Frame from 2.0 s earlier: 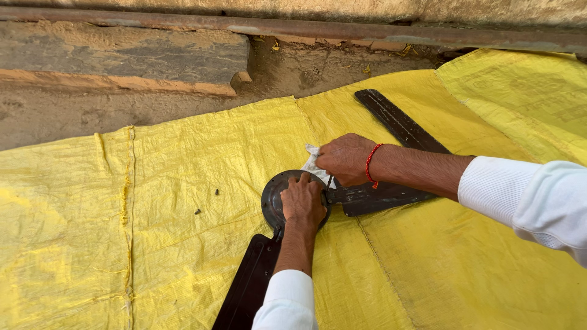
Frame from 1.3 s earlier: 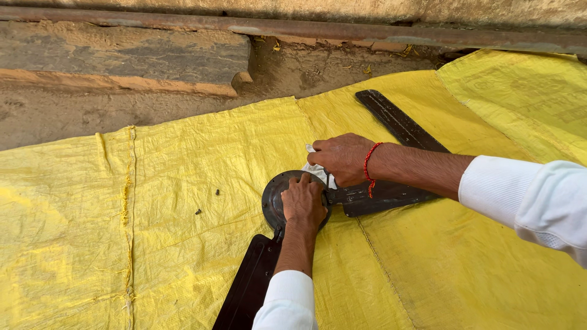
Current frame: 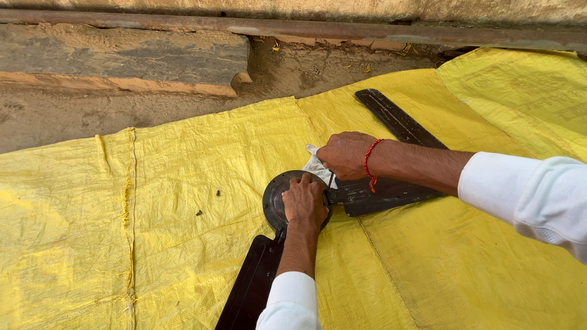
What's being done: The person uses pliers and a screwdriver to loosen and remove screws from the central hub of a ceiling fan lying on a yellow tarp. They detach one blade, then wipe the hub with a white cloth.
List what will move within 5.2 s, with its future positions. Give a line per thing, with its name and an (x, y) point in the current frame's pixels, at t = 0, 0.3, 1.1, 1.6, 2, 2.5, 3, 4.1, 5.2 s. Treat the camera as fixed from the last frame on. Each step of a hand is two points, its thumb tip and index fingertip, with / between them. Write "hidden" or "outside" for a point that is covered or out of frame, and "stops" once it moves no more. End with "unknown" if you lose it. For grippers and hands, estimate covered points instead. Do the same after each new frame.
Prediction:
screwdriver: (331, 175) (330, 174) (331, 169) (357, 161) (355, 163) (354, 165) (347, 166) (337, 172) (338, 172)
left hand: (321, 211)/(319, 195) (321, 210)/(320, 194) (321, 196)/(318, 201) (324, 197)/(317, 196) (328, 197)/(325, 185) (323, 196)/(320, 194) (296, 167)/(283, 161) (332, 232)/(323, 200) (333, 231)/(328, 200)
right hand: (335, 170)/(339, 165) (329, 171)/(328, 164) (341, 171)/(323, 162) (370, 159)/(352, 158) (363, 163)/(350, 160) (362, 168)/(349, 165) (356, 166)/(342, 163) (330, 182)/(342, 175) (330, 181)/(344, 173)

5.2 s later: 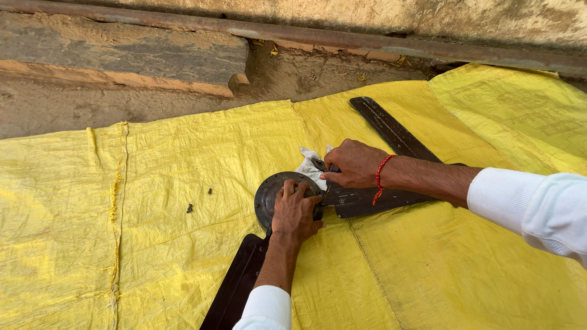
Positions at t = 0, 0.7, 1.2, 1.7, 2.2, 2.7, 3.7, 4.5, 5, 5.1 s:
screwdriver: (332, 172) (331, 183) (329, 184) (331, 177) (328, 181) (338, 178) (340, 185) stops
left hand: (325, 230)/(321, 200) (324, 230)/(321, 200) (325, 230)/(321, 201) (325, 230)/(322, 200) (329, 218)/(322, 200) (327, 209)/(321, 205) (323, 201)/(316, 191) (331, 198)/(314, 204) (318, 206)/(317, 198) (321, 203)/(317, 197)
right hand: (323, 181)/(337, 174) (334, 184)/(342, 175) (326, 180)/(334, 177) (334, 183)/(329, 175) (339, 179)/(324, 180) (350, 174)/(341, 174) (351, 181)/(341, 181) stops

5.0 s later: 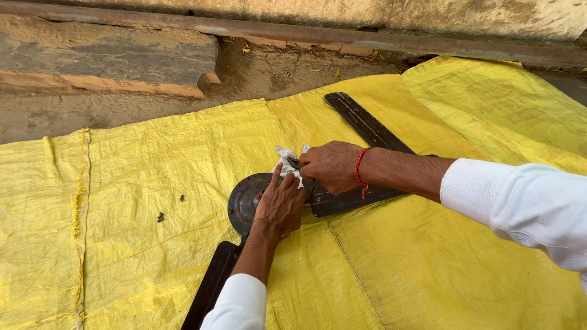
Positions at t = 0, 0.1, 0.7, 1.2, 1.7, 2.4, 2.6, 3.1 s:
screwdriver: (313, 186) (313, 186) (312, 188) (294, 185) (272, 180) (245, 183) (241, 191) (230, 198)
black ceiling fan hub with blade: (257, 205) (257, 205) (257, 205) (257, 205) (257, 205) (259, 221) stops
left hand: (295, 207)/(294, 199) (298, 205)/(293, 198) (274, 173)/(268, 165) (179, 196)/(165, 183) (239, 218)/(228, 215) (241, 226)/(228, 205) (255, 255)/(228, 207) (248, 251)/(227, 215)
right hand: (324, 179)/(315, 179) (324, 180)/(315, 180) (320, 182)/(313, 180) (297, 185)/(298, 182) (268, 178)/(277, 174) (222, 199)/(245, 186) (218, 207)/(245, 192) (210, 211)/(244, 199)

